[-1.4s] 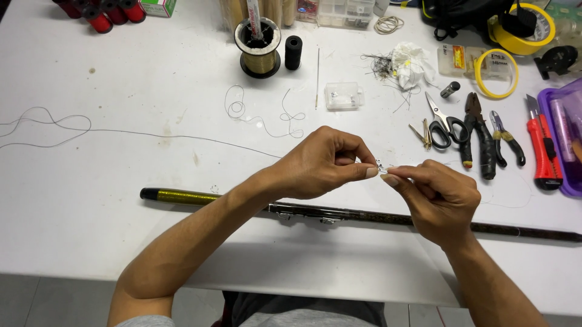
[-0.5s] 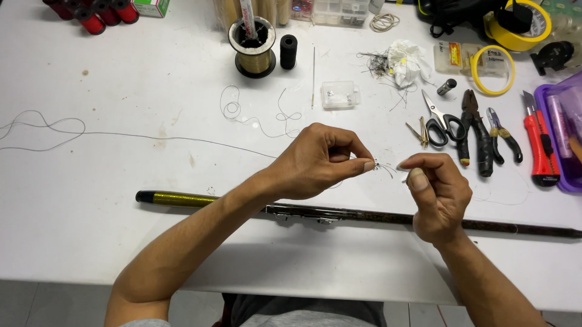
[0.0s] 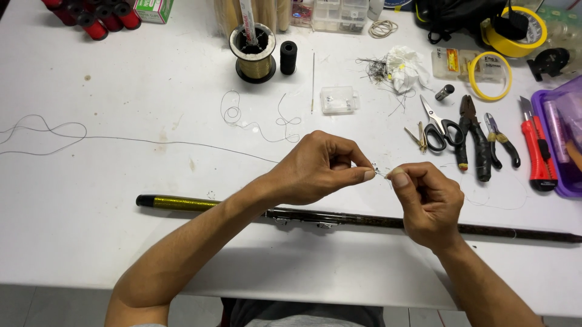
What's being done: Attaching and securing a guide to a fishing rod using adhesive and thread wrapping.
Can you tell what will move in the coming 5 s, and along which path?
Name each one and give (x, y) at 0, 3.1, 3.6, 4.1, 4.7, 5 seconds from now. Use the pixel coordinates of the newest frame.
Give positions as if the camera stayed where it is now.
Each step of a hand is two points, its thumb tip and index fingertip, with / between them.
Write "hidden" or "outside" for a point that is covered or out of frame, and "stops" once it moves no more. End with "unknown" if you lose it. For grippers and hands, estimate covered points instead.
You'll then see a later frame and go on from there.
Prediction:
long black thread: (136, 140) (51, 164) (59, 202) (70, 199) (83, 198) (156, 145)
length of thin fishing line: (383, 175) (373, 201) (364, 196) (348, 209) (349, 170) (454, 170)
left hand: (364, 176)/(369, 175) (256, 159)/(264, 160) (234, 148)/(240, 147) (286, 167)/(291, 169) (289, 174)/(286, 180) (153, 140)/(153, 171)

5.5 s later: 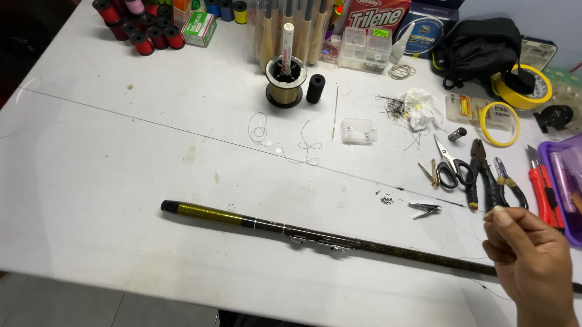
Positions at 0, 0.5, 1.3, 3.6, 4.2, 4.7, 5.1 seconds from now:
long black thread: (241, 147) (230, 185) (170, 174) (336, 186) (365, 198) (332, 185) (286, 188)
length of thin fishing line: (477, 210) (391, 202) (381, 185) (421, 238) (431, 201) (504, 199) (431, 207)
left hand: (45, 101)/(15, 95) (159, 108)/(151, 96) (353, 187)/(339, 196) (314, 190)/(309, 200) (294, 198)/(291, 217) (201, 172)/(199, 201) (167, 163)/(154, 193)
right hand: (496, 214)/(486, 222) (404, 199)/(399, 206) (403, 189)/(406, 192) (496, 242)/(475, 182) (478, 202)/(460, 204) (564, 203)/(529, 205) (444, 208)/(434, 209)

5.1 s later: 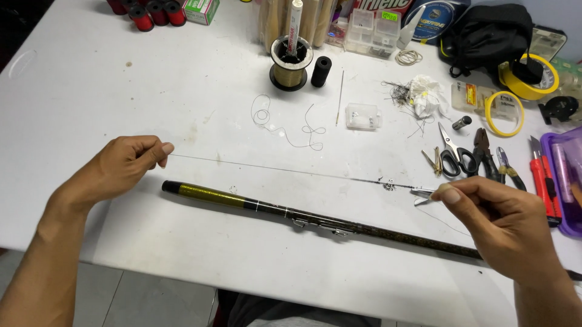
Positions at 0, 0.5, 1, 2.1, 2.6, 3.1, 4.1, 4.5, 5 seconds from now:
long black thread: (291, 171) (283, 186) (259, 177) (274, 159) (251, 152) (226, 141) (356, 191) (392, 168) (378, 184)
length of thin fishing line: (436, 193) (371, 194) (375, 181) (376, 174) (380, 177) (382, 178) (376, 191) (403, 222) (403, 220)
left hand: (170, 143)/(156, 173) (156, 146)/(137, 157) (374, 197)/(386, 172) (262, 158)/(257, 173) (232, 150)/(232, 162) (209, 138)/(210, 152) (343, 186)/(330, 204) (344, 204)/(341, 189) (362, 220)/(367, 215)
right hand: (450, 193)/(440, 195) (376, 197)/(374, 205) (389, 178)/(380, 190) (496, 190)/(484, 191) (540, 205)/(517, 213) unknown

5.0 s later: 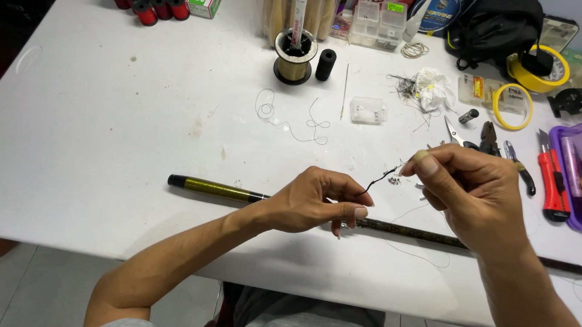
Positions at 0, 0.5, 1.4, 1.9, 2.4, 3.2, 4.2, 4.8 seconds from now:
long black thread: (382, 177) (386, 183) (410, 173) (343, 179) (203, 88) (165, 92) stops
length of thin fishing line: (407, 213) (415, 211) (420, 212) (376, 189) (449, 217) (443, 215) (446, 226) (441, 251)
left hand: (365, 214)/(370, 209) (360, 206)/(372, 210) (400, 187)/(409, 189) (328, 186)/(317, 186) (197, 86)/(194, 101) (221, 83)/(216, 59) (332, 181)/(340, 180) (326, 191)/(335, 189)
right hand: (422, 160)/(407, 172) (441, 155)/(421, 163) (428, 160)/(422, 172) (405, 196)/(405, 198) (497, 203)/(483, 201) (476, 203)/(469, 200) unknown

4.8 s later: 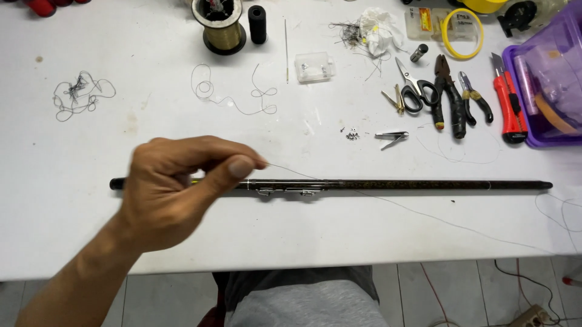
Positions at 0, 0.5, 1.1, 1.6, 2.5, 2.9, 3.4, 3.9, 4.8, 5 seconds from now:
white marker pen: (215, 5) (215, 5) (215, 5) (215, 5) (215, 5) (215, 5) (215, 5) (215, 5) outside outside
length of thin fishing line: (391, 202) (410, 228) (328, 182) (330, 179) (343, 170) (340, 183) (334, 190) (320, 184) stops
left hand: (244, 167)/(259, 162) (386, 196)/(380, 196) (296, 188)/(297, 186) (302, 181)/(299, 182) (271, 152)/(265, 155) (223, 141)/(217, 145) (185, 136)/(183, 138) (173, 140)/(173, 129) (160, 126)/(159, 108) (162, 126)/(160, 107)

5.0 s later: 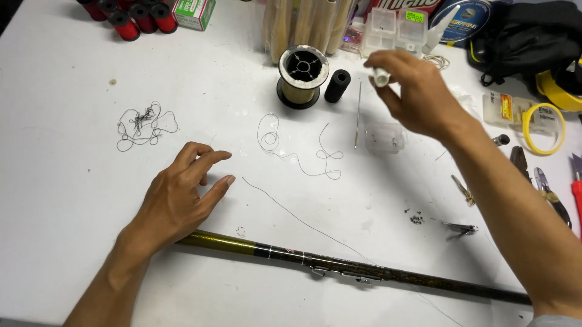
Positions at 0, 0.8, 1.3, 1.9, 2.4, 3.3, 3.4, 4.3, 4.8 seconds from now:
spool of gold line: (301, 78) (301, 78) (297, 74) (420, 180) (511, 239) outside (561, 199) (265, 77) (258, 81)
white marker pen: (380, 77) (362, 109) stops
left hand: (229, 181)/(229, 158) (229, 182)/(229, 161) (234, 181)/(233, 161) (309, 205)/(308, 168) (477, 310)/(506, 202) outside (574, 284)/outside (294, 97)/(257, 60) (286, 105)/(246, 68)
right hand: (376, 82)/(365, 65) (348, 68)/(339, 42) (297, 88)/(302, 62) (455, 212)/(447, 168) (555, 293)/(567, 243) outside outside (549, 237)/(549, 230) outside

